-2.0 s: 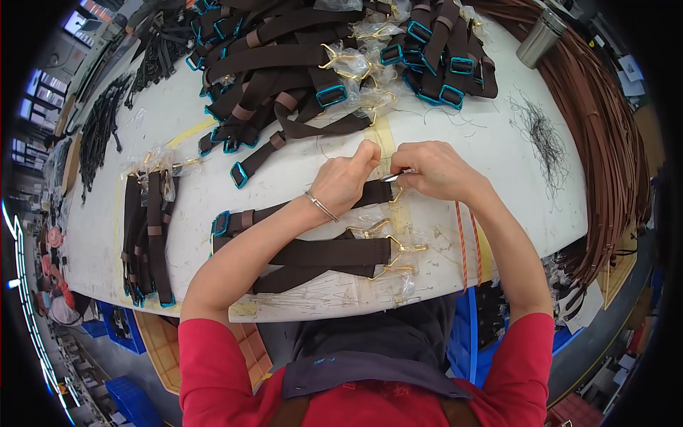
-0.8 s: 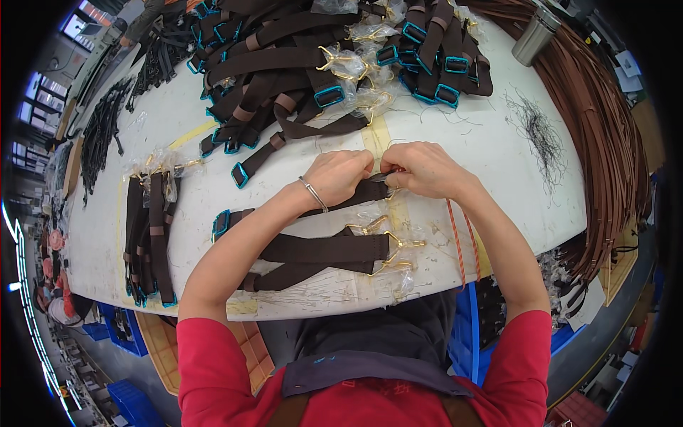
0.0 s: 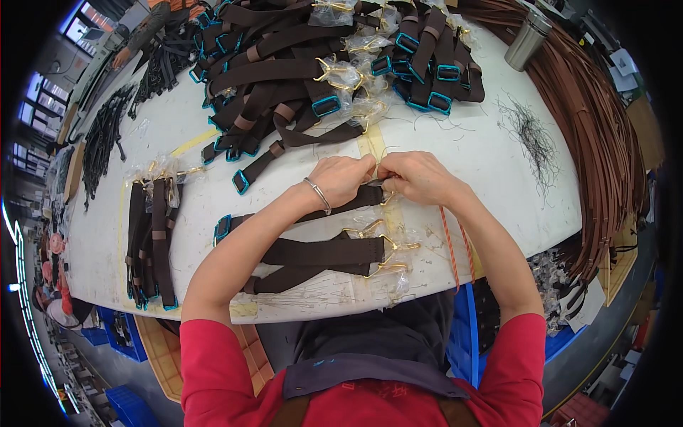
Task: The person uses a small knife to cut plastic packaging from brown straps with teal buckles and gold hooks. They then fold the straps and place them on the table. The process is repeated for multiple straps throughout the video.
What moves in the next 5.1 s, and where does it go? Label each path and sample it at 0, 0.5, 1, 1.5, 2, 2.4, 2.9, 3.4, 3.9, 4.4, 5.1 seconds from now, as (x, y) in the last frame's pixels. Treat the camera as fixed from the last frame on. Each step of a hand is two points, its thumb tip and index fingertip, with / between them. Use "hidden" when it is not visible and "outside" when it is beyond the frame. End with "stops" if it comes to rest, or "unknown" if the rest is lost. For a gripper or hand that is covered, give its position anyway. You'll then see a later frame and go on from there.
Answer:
small thread snips on orange cord: (381, 179) (385, 175) (427, 166) (424, 207) (451, 152) (497, 146) (345, 144) (413, 160) (399, 167) (402, 194) (394, 176)
brown strap with teal buckle and gold hook: (307, 211) (310, 209) (300, 191) (292, 261) (293, 261) (297, 259) (297, 259) hidden hidden hidden hidden
brown strap with teal buckle and gold hook: (265, 70) (265, 70) (265, 70) (265, 70) (265, 70) (273, 77) (300, 106) (305, 182) (295, 193) stops
left hand: (366, 176)/(363, 171) (368, 165)/(362, 158) (292, 192)/(296, 182) (287, 278)/(283, 233) (285, 254)/(289, 227) (287, 89)/(290, 73) (292, 117)/(290, 109) (278, 184)/(269, 175) (350, 182)/(356, 172) (360, 202)/(371, 182) (362, 184)/(358, 180)
right hand: (390, 186)/(388, 179) (390, 184)/(388, 172) (423, 176)/(427, 172) (412, 229)/(406, 208) (454, 157)/(448, 138) (491, 147)/(493, 130) (320, 151)/(355, 83) (404, 180)/(414, 169) (391, 178)/(399, 177) (408, 194)/(400, 182) (398, 186)/(400, 175)

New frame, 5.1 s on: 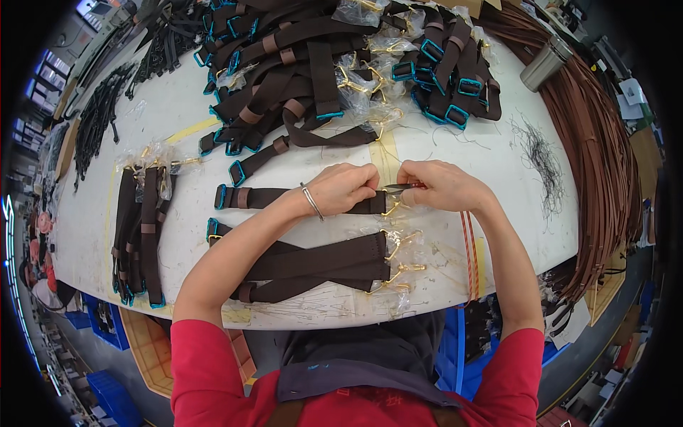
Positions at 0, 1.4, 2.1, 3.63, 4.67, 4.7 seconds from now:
small thread snips on orange cord: (403, 187) (387, 192) (399, 181) (409, 212) stops
brown strap with teal buckle and gold hook: (297, 199) (298, 199) (298, 200) (310, 202) stops
left hand: (369, 192)/(365, 187) (371, 177)/(370, 174) (370, 173)/(365, 171) (383, 198)/(384, 191) (387, 191)/(397, 178) (384, 195)/(397, 182)
right hand: (407, 199)/(409, 186) (396, 196)/(398, 190) (404, 193)/(404, 180) (413, 224)/(418, 208) (415, 218)/(423, 210) (417, 219)/(424, 211)

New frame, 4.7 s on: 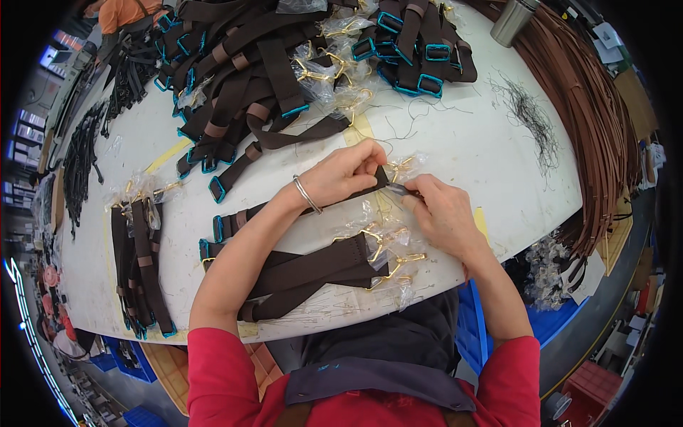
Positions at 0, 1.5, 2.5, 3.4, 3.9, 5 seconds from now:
small thread snips on orange cord: (401, 190) (389, 192) (444, 146) (440, 171) (416, 167) (394, 173)
brown strap with teal buckle and gold hook: (297, 201) (297, 200) (319, 197) (299, 199) stops
left hand: (369, 181)/(379, 166) (377, 179)/(373, 175) (310, 210)/(315, 188) (368, 207)/(361, 190) (350, 182)/(351, 173) (366, 171)/(367, 170)
right hand: (408, 200)/(414, 190) (394, 198)/(403, 192) (429, 154)/(438, 170) (423, 174)/(430, 185) (407, 177)/(411, 168) (404, 180)/(403, 171)

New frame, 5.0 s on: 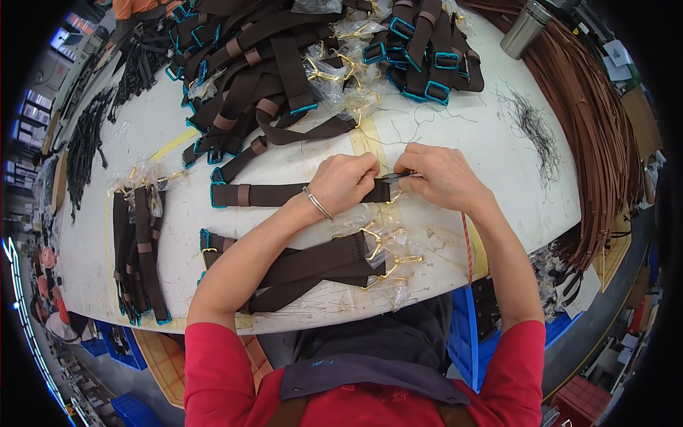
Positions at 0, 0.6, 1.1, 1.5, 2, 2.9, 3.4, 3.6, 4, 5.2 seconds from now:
small thread snips on orange cord: (397, 176) (394, 176) (394, 175) (393, 174) (387, 178) (400, 211) (398, 199) (395, 197) (391, 193) (417, 174)
left hand: (369, 173)/(370, 171) (370, 172)/(370, 170) (365, 169)/(375, 157) (371, 171)/(371, 167) (369, 172)/(369, 168) (372, 194)/(374, 184) (373, 178)/(373, 172) (372, 177)/(374, 172) (372, 178)/(375, 170) (378, 166)/(371, 160)
right hand: (406, 183)/(406, 175) (404, 179)/(402, 174) (403, 182)/(404, 175) (398, 182)/(402, 176) (397, 183)/(398, 176) (406, 220)/(408, 206) (403, 212)/(413, 202) (408, 210)/(411, 202) (408, 212)/(407, 202) (418, 183)/(426, 172)

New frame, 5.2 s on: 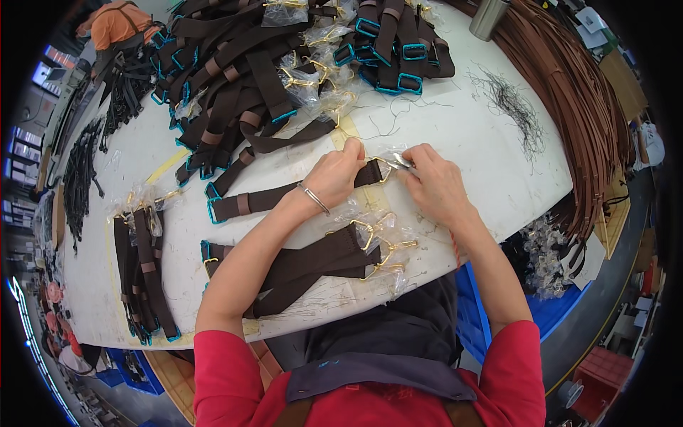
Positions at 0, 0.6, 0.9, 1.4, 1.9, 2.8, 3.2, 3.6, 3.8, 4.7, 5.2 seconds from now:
small thread snips on orange cord: (401, 164) (408, 144) (411, 145) (408, 178) (421, 176) (404, 173) (393, 191) (392, 187) (391, 188) (405, 160) (426, 152)
brown strap with teal buckle and gold hook: (291, 193) (299, 198) (298, 193) (295, 197) (295, 195) (296, 205) (294, 208) (295, 207) (295, 208) (297, 201) (303, 202)
left hand: (363, 162)/(355, 157) (377, 182)/(379, 171) (370, 183)/(372, 177) (371, 171)/(368, 162) (368, 168)/(371, 160) (378, 173)/(377, 173) (382, 171)/(382, 173) (381, 170)/(383, 173) (380, 168)/(382, 172) (358, 197)/(350, 162) (365, 178)/(368, 155)
right hand: (403, 172)/(410, 161) (406, 147)/(408, 149) (407, 143)/(409, 145) (410, 187)/(414, 181) (408, 185)/(410, 170) (403, 184)/(410, 174) (399, 200)/(403, 191) (402, 195)/(400, 186) (402, 193)/(402, 188) (409, 170)/(409, 158) (412, 165)/(416, 168)

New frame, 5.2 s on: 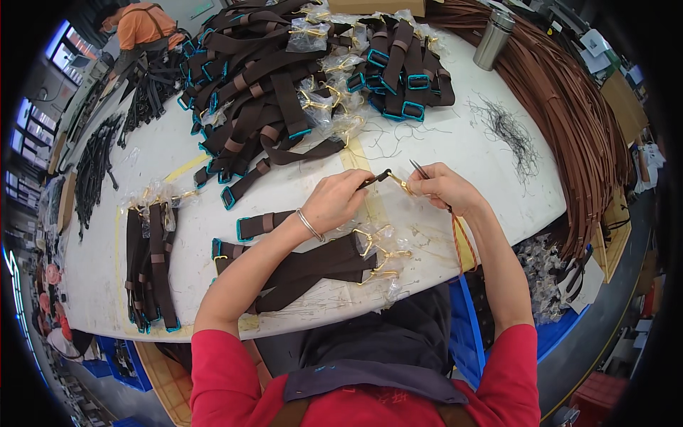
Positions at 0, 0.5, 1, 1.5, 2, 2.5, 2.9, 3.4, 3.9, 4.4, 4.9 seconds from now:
small thread snips on orange cord: (422, 173) (405, 185) (392, 180) (393, 183) (419, 180) (412, 212) (381, 240) (422, 190) (421, 193) (417, 198) (419, 203)
brown strap with teal buckle and gold hook: (308, 212) (324, 227) (333, 227) (335, 230) (334, 231) (281, 227) (287, 269) hidden hidden hidden hidden
bunch of brown straps with teal buckles: (298, 270) (298, 270) (298, 270) (298, 270) (298, 270) (298, 270) (298, 270) (276, 258) (92, 217) (142, 253) (136, 255)
left hand: (365, 194)/(369, 174) (350, 165)/(357, 174) (356, 175)/(364, 177) (361, 179)/(371, 181) (358, 177)/(370, 185) (257, 248)/(259, 237) (277, 314)/(252, 248) (245, 272)/(239, 256) (99, 238)/(88, 232) (169, 251)/(147, 225) (168, 235)/(162, 219)
right hand: (408, 184)/(412, 188) (398, 192)/(402, 173) (387, 191)/(396, 181) (392, 191)/(399, 183) (397, 191)/(404, 168) (398, 218)/(407, 213) (386, 246)/(389, 233) (404, 192)/(400, 197) (402, 199)/(401, 201) (399, 203)/(398, 205) (399, 209)/(397, 208)

